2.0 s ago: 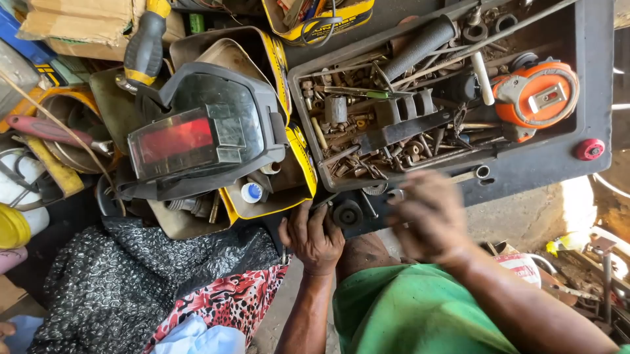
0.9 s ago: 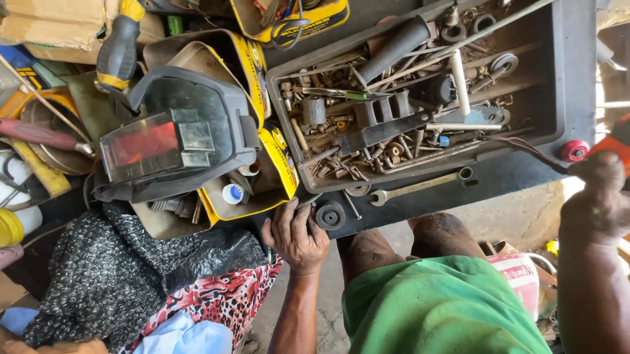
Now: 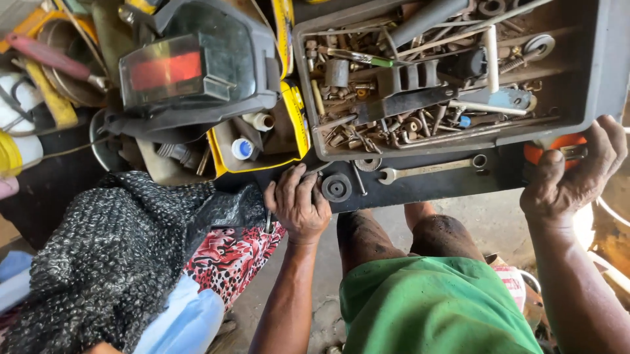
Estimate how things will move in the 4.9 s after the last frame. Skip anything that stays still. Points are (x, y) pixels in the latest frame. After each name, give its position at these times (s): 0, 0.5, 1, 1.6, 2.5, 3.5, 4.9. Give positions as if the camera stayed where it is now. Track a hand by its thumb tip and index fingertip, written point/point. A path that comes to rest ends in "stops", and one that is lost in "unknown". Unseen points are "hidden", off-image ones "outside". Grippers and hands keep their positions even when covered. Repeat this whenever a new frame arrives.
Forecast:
orange tape measure: (556, 150) (546, 147) (519, 159) stops
dark gray metal cylinder: (337, 73) (337, 73) (337, 73) (337, 73) (358, 79) (396, 137) (379, 179)
right hand: (557, 156)/(591, 121) (571, 142)/(538, 142) (535, 156)/(528, 163) (569, 143)/(560, 127) (354, 86)/(346, 64) (395, 147)/(399, 129) (377, 185)/(384, 167)

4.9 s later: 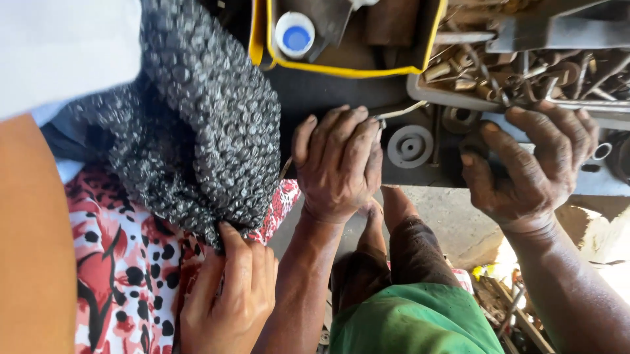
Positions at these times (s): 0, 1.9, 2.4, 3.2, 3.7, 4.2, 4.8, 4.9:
dark gray metal cylinder: (474, 148) (462, 144) stops
flat dark metal bar: (556, 34) hidden hidden (549, 148) (582, 141) stops
left hand: (375, 133)/(377, 123) (375, 133)/(376, 127) (380, 129)/(382, 123) (391, 125)/(386, 121) (389, 122)/(387, 119) (392, 125)/(387, 122) (400, 124)/(391, 120) (404, 122)/(392, 119)
right hand: (470, 155)/(487, 132) (124, 272)/(153, 240) unknown

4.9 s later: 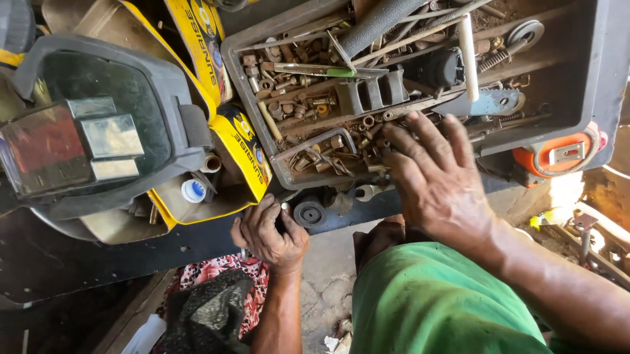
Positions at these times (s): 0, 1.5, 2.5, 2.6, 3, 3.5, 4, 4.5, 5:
silver L-shaped socket wrench: hidden (441, 124) (454, 130) stops
gray grinder side handle: (379, 22) (379, 22) (427, 26) (465, 35) hidden hidden hidden hidden hidden
right hand: (404, 171)/(393, 153) (442, 151)/(444, 136) (411, 13)/outside (464, 40)/(473, 1) unknown

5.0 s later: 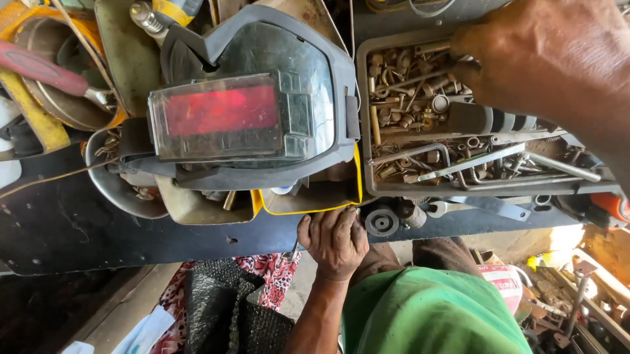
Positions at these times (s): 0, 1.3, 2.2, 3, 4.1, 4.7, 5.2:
flat dark metal bar: (492, 206) (469, 196) (475, 186) (476, 205) stops
gray welding goggles with red lens: (254, 106) (254, 106) (254, 106) (254, 106) hidden outside outside
square tin lid: (310, 15) (310, 15) (310, 15) (310, 15) (310, 15) (310, 15) (293, 76)
bent metal lever rod: (357, 201) (357, 201) (337, 206) (311, 203) (280, 203) stops
left hand: (350, 217)/(353, 210) (345, 224)/(351, 218) (315, 235)/(332, 222) (282, 224)/(295, 221) unknown
right hand: (461, 69)/(464, 42) (508, 209)/(487, 226) (518, 191)/(508, 202) (332, 296)/(363, 302) (349, 319)/(356, 281) (350, 307)/(352, 285) (317, 132)/(313, 107)

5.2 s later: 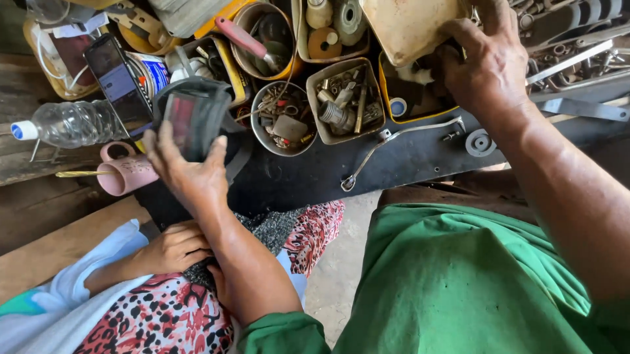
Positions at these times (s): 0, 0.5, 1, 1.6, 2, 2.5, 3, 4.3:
gray welding goggles with red lens: (194, 120) (204, 125) (211, 126) stops
square tin lid: (413, 25) (442, 170) (415, 167) (409, 167) (426, 176) stops
yellow Sunrise tin of small parts: (345, 100) (345, 100) (349, 104) (346, 107) (343, 115) (352, 184) (354, 234) (339, 183)
gray pipe fitting and pointed metal tool: (341, 115) (341, 115) (341, 115) (336, 123) (328, 134) (352, 200) (367, 235) (382, 191)
left hand: (219, 143)/(164, 127) (233, 136)/(213, 129) (334, 121)/(308, 109) (317, 137)/(299, 107) (303, 153)/(280, 116) (250, 255)/(252, 203) (283, 219)/(316, 193) (291, 144)/(295, 139)
right hand: (441, 52)/(442, 28) (494, 192)/(498, 179) (453, 178)/(445, 165) (446, 171)/(445, 164) (428, 185)/(426, 148) (427, 174)/(357, 108) (398, 204)/(323, 170) (371, 236)/(405, 183)

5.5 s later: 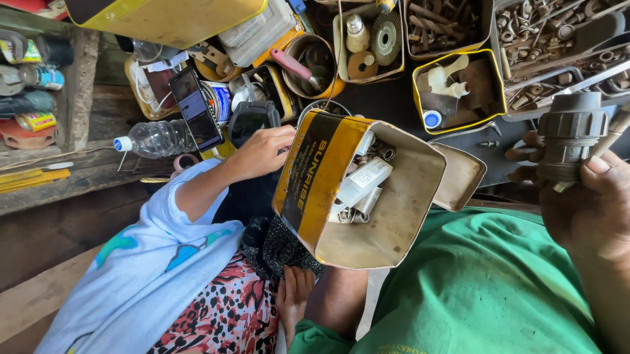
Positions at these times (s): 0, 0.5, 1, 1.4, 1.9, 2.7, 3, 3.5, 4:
yellow Sunrise tin of small parts: (359, 189) (358, 179) (375, 182) (410, 192) (420, 187) (418, 190) (403, 188) (385, 187) (382, 188)
gray pipe fitting and pointed metal tool: (573, 138) (559, 140) (550, 133) (536, 119) (509, 114) (500, 142) (475, 167) (462, 183) (460, 182)
left hand: (296, 147)/(303, 146) (288, 249)/(302, 241) (303, 243)/(325, 232) (333, 170)/(387, 152) (353, 151)/(402, 142) (352, 180)/(382, 167) (332, 169)/(370, 155) (317, 148)/(355, 139) (318, 156)/(348, 145)
right hand: (588, 166)/(544, 134) (571, 166)/(534, 137) (561, 158)/(523, 130) (556, 149)/(502, 122) (530, 141)/(482, 119) (508, 170)/(474, 149) (496, 182)/(457, 170) (463, 210)/(445, 201) (460, 204)/(444, 197)

